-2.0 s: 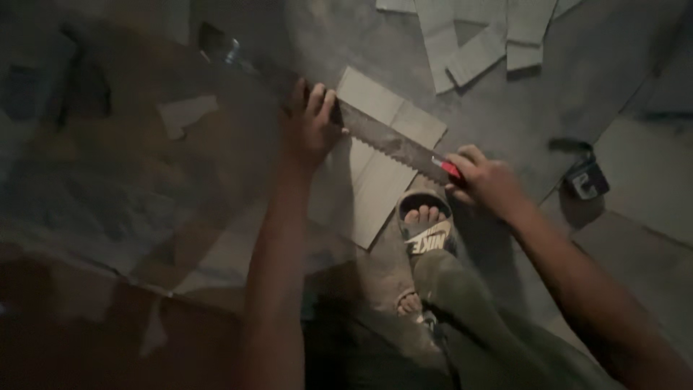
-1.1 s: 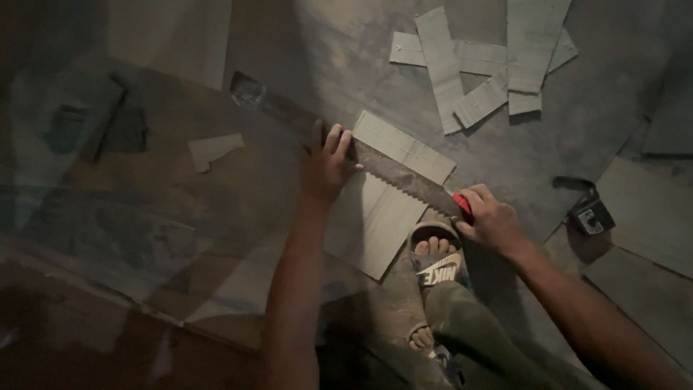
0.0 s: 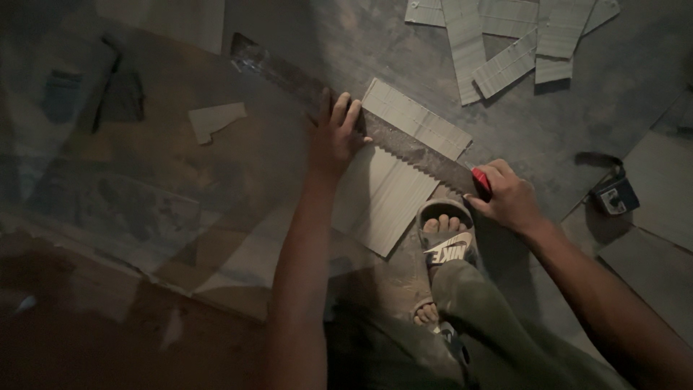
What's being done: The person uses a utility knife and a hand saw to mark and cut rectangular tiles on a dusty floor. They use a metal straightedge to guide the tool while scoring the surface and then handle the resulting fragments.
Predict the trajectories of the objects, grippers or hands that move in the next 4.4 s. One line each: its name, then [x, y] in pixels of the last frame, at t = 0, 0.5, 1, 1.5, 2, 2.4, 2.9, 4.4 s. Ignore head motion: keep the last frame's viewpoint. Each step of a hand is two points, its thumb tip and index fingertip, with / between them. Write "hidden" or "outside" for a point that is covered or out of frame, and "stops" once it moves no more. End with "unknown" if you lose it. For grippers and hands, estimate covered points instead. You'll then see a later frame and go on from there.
long rusty saw blade: [381, 133] [386, 135] [385, 134] [388, 136] [394, 145] [378, 132] [349, 87] [349, 87]
red utility knife: [483, 182] [498, 180] [513, 176] [514, 171] [514, 170] [516, 171] [391, 126] [471, 186]
left hand: [376, 141]/[355, 100] [373, 140]/[355, 101] [373, 142]/[356, 103] [369, 144]/[353, 103] [420, 156]/[357, 111] [422, 154]/[358, 111] [401, 167]/[364, 122] [427, 162]/[366, 123]
right hand: [469, 200]/[480, 169] [478, 190]/[496, 173] [486, 194]/[515, 180] [485, 192]/[519, 178] [484, 191]/[517, 171] [486, 184]/[510, 169] [383, 120]/[394, 123] [476, 187]/[484, 184]

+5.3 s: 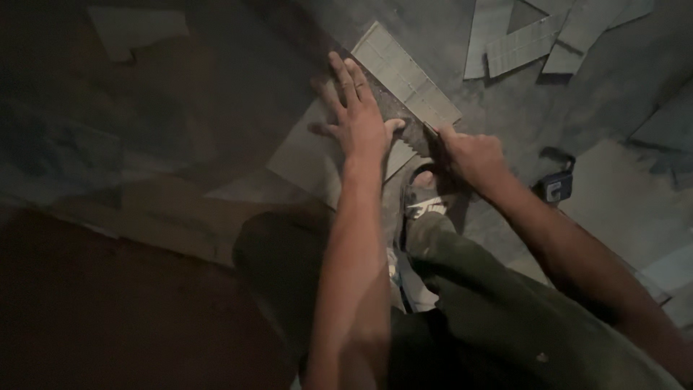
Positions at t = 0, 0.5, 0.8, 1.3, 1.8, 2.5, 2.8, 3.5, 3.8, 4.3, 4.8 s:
red utility knife: [442, 142] [442, 149] [453, 155] [376, 83] [403, 110] [433, 141] [437, 142] [457, 152] [439, 84] [435, 70] [424, 71]
left hand: [406, 125]/[346, 61] [406, 124]/[346, 60] [407, 125]/[345, 61] [368, 114]/[347, 57] [376, 119]/[347, 57] [404, 125]/[345, 61] stops
right hand: [444, 148]/[444, 135] [452, 154]/[458, 150] [451, 158]/[459, 152] [372, 82]/[383, 79] [386, 100]/[394, 92] [435, 150]/[444, 139] [440, 148]/[446, 140] [452, 149]/[455, 133] [418, 108]/[436, 79] [423, 98]/[442, 85] [419, 95]/[431, 78]

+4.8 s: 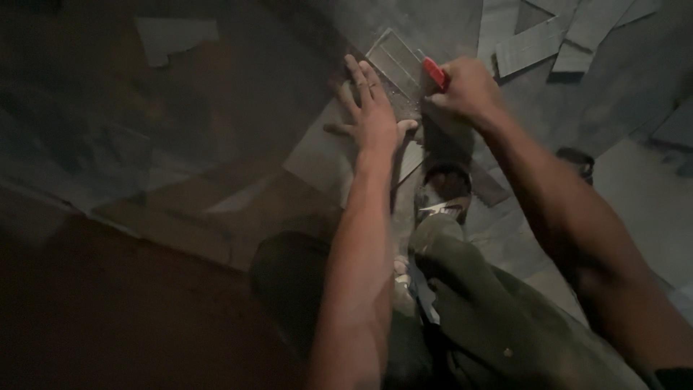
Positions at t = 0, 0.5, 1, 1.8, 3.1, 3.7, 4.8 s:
red utility knife: [435, 74] [621, 30] [520, 141] hidden [533, 133] stops
single pale tile strip: [409, 71] [505, 43] outside hidden hidden hidden hidden
bunch of pale tile strips: [547, 32] [547, 32] [547, 32] outside [476, 19] [508, 14] [544, 64]
left hand: [419, 123]/[360, 63] [416, 123]/[358, 61] [414, 114]/[353, 54] outside [460, 8]/outside [482, 16]/outside [528, 61]/outside
right hand: [431, 99]/[443, 83] [557, 61]/[574, 53] [531, 112]/[562, 98] outside [461, 30]/outside [490, 25]/outside [510, 50]/[511, 24]

